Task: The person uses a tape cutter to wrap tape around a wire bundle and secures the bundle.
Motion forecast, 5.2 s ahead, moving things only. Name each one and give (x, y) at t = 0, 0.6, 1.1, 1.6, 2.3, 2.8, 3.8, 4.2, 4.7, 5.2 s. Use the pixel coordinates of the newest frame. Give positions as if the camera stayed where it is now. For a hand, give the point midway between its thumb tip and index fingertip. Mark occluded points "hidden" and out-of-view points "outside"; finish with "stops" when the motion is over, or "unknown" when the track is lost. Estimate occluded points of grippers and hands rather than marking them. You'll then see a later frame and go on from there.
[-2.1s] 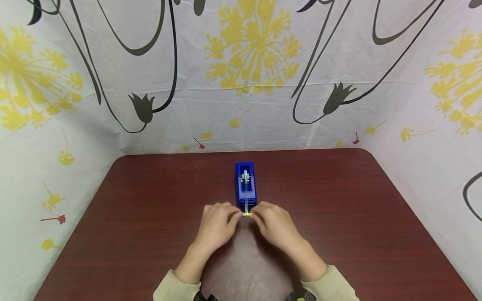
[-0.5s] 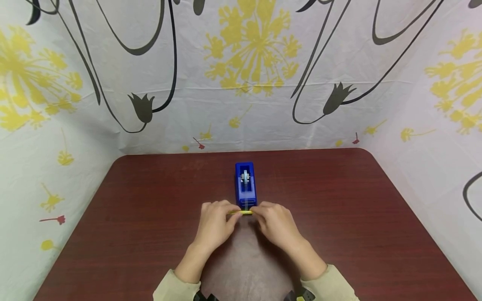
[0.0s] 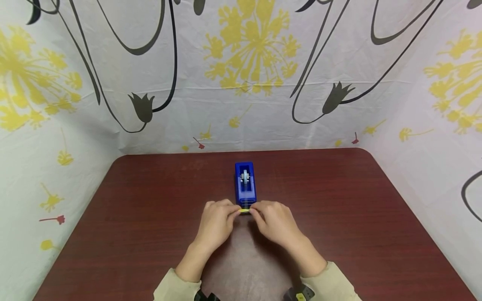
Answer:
yellow wire bundle: (246, 211) (246, 210) (246, 209) (246, 209) (246, 207) (245, 207) (245, 208) (246, 222) (249, 214) (248, 210)
left hand: (245, 211) (245, 210) (244, 208) (245, 208) (245, 207) (245, 200) (251, 197) (251, 197) (249, 195) (252, 210)
right hand: (255, 210) (256, 211) (255, 210) (255, 209) (251, 209) (250, 207) (250, 208) (251, 219) (254, 213) (254, 211)

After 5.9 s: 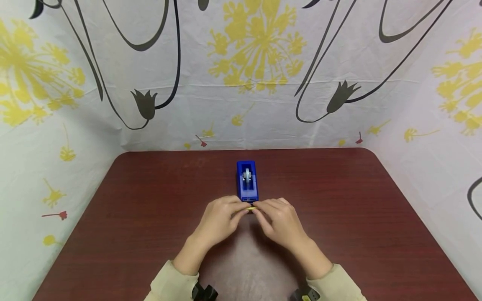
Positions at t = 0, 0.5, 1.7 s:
yellow wire bundle: (251, 209) (250, 208) (248, 220)
left hand: (254, 209) (252, 208) (245, 220)
right hand: (257, 207) (257, 208) (257, 221)

